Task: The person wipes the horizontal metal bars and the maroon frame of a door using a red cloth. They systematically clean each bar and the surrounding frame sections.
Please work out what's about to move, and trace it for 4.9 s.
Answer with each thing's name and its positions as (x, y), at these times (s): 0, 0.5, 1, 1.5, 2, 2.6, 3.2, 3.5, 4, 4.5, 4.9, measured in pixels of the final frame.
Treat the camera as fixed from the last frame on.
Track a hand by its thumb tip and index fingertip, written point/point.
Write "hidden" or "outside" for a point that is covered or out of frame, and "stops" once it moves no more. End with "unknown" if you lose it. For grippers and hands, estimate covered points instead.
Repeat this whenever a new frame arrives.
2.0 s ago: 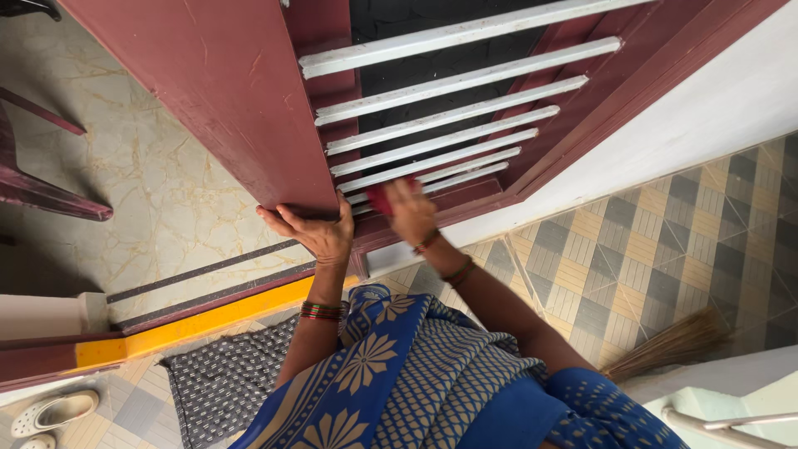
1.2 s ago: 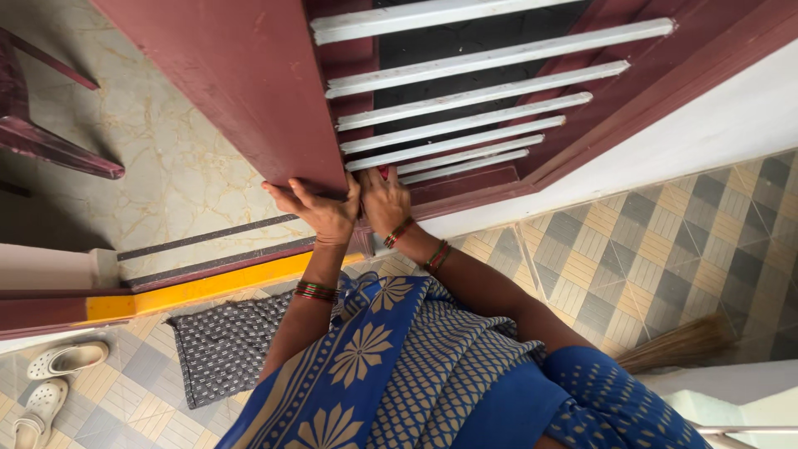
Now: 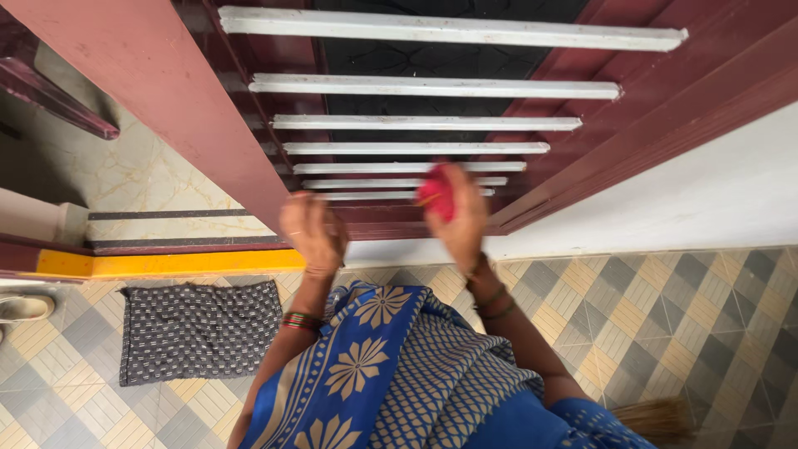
red cloth: (438, 193) (443, 181) (311, 180) (490, 178) (315, 173) (472, 183) (290, 160) (278, 191) (269, 185) (306, 233) (358, 247)
left hand: (326, 211)/(317, 193) (349, 221)/(343, 183) (353, 210)/(348, 183) (346, 231)/(326, 188) (293, 202)/(254, 196) (283, 174)/(194, 178) (267, 203)/(191, 180) (230, 211)/(191, 179) (213, 215)/(184, 178) (259, 205)/(193, 191) (288, 227)/(280, 212)
right hand: (429, 208)/(445, 169) (438, 197)/(455, 165) (332, 190)/(327, 162) (475, 196)/(497, 160) (327, 181)/(319, 163) (463, 201)/(480, 162) (294, 190)/(298, 144) (275, 210)/(272, 166) (267, 197)/(272, 149) (315, 238)/(307, 209) (365, 251)/(349, 225)

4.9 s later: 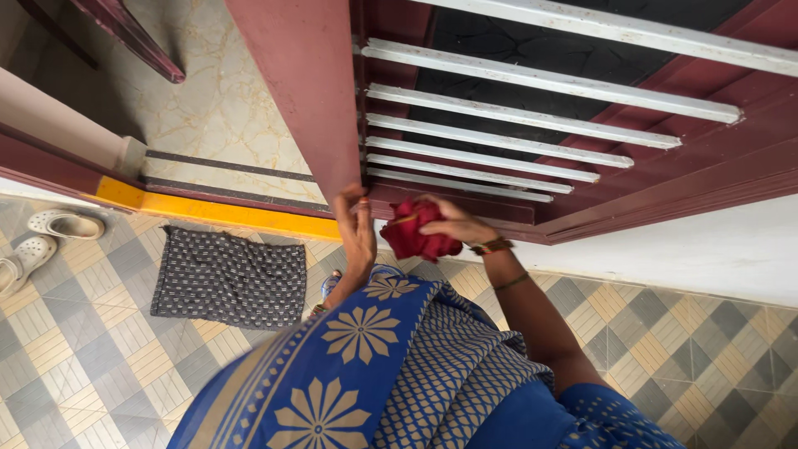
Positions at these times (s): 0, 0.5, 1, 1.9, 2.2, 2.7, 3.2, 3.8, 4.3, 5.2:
red cloth: (418, 229) (446, 211) (435, 218) (401, 183) (372, 149) (468, 151) (526, 161) (497, 155) (590, 193) (412, 92)
left hand: (364, 197)/(355, 182) (403, 203)/(399, 187) (434, 211)/(426, 191) (367, 193)/(362, 171) (339, 173)/(315, 151) (392, 167)/(398, 132) (386, 169)/(401, 116) (386, 165)/(401, 117) (390, 163)/(403, 116) (388, 163)/(398, 127)
right hand: (424, 234)/(411, 207) (456, 207)/(455, 185) (438, 221)/(447, 196) (397, 199)/(410, 152) (384, 161)/(383, 123) (468, 165)/(483, 122) (522, 174)/(549, 142) (495, 165)/(516, 124) (574, 191)/(620, 149) (407, 117)/(422, 63)

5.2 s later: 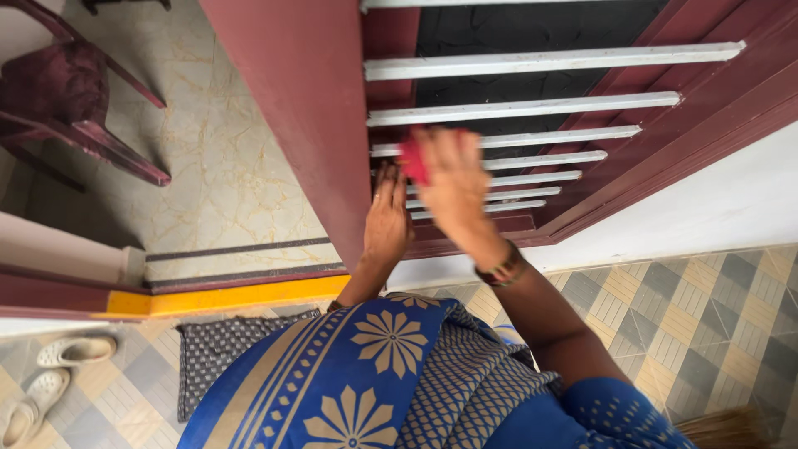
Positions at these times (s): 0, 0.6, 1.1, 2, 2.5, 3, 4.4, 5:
red cloth: (419, 155) (332, 56) (329, 222) (379, 214) (442, 117) (623, 111) (449, 131) (591, 67)
left hand: (405, 216)/(408, 182) (336, 221)/(328, 201) (306, 225)/(295, 207) (331, 206)/(314, 186) (416, 161)/(371, 141) (404, 164)/(381, 143) (416, 161)/(394, 139) (411, 159)/(390, 143)
right hand: (418, 175)/(424, 129) (342, 93)/(347, 9) (336, 227)/(324, 206) (380, 228)/(383, 201) (436, 132)/(445, 87) (619, 118)/(642, 81) (440, 135)/(464, 98) (564, 83)/(607, 37)

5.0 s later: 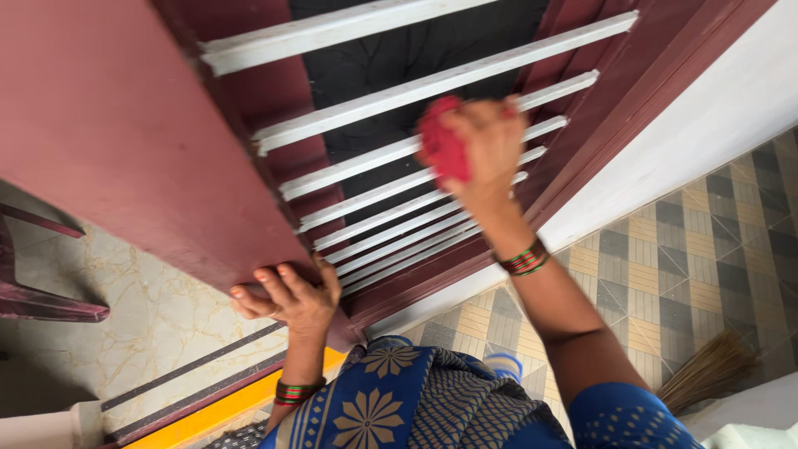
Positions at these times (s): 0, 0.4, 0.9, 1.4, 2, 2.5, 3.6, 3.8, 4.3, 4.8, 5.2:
red cloth: (446, 140) (650, 56) (548, 168) (558, 147) (477, 249) (390, 280) (642, 91) (571, 154) (509, 252) (383, 302) (380, 322)
left hand: (316, 258)/(279, 265) (384, 237)/(385, 220) (413, 200)/(412, 168) (405, 186)/(393, 162) (395, 196)/(382, 169) (372, 208)/(373, 176) (378, 197)/(373, 174) (391, 189)/(370, 175) (393, 203)/(361, 182) (393, 229)/(359, 194) (388, 246)/(376, 198)
right hand: (429, 159)/(448, 112) (633, 104)/(669, 42) (549, 185)/(554, 153) (563, 173)/(569, 139) (475, 247)/(481, 222) (403, 287)/(391, 268) (598, 107)/(677, 80) (538, 165)/(590, 148) (502, 251)/(521, 231) (370, 299)/(374, 275) (400, 293)/(403, 278)

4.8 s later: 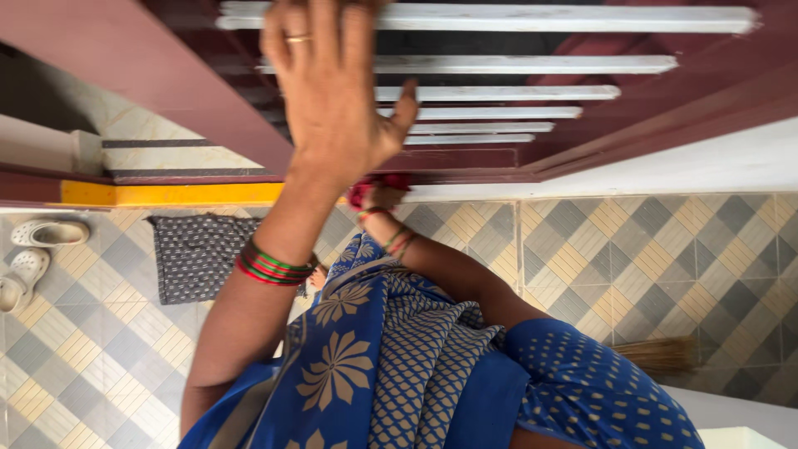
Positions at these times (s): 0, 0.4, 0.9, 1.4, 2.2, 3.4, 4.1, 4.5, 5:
red cloth: (372, 190) (360, 209) (486, 192) (358, 204) (332, 242) (305, 225) (200, 318) (166, 375) (288, 254)
left hand: (398, 85)/outside (381, 107)/(384, 8) (372, 115)/(380, 31) (364, 121)/(365, 33) (337, 268)/(335, 253) (345, 268)/(334, 263) (263, 326)/(163, 320) (143, 426)/(151, 363) (283, 354)/(194, 303)
right hand: (359, 181)/(374, 157) (393, 189)/(404, 175) (488, 194)/(506, 169) (367, 210)/(365, 175) (342, 236)/(325, 208) (325, 237)/(292, 212) (225, 310)/(206, 290) (201, 396)/(154, 337) (284, 270)/(276, 222)

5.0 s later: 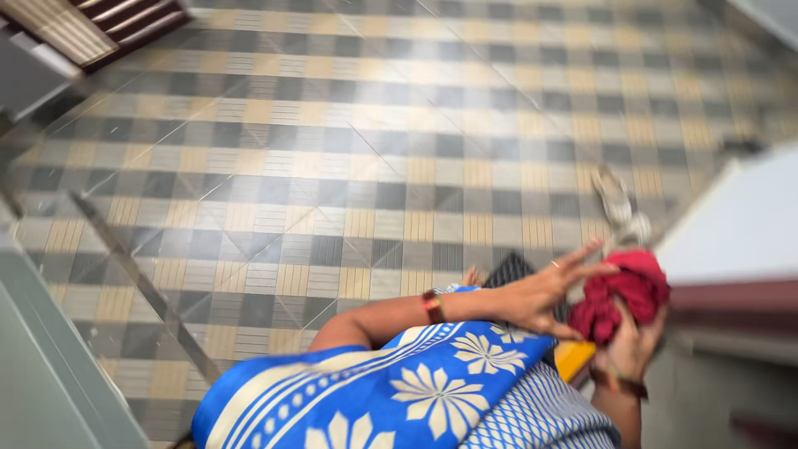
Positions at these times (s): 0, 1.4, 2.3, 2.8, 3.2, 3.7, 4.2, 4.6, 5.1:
red cloth: (622, 293) (595, 234) outside outside outside outside outside outside outside
left hand: (579, 340)/(606, 264) (611, 261)/(606, 196) outside outside outside outside outside outside outside
right hand: (609, 296)/(644, 272) (683, 292)/(725, 257) outside outside outside outside outside outside outside

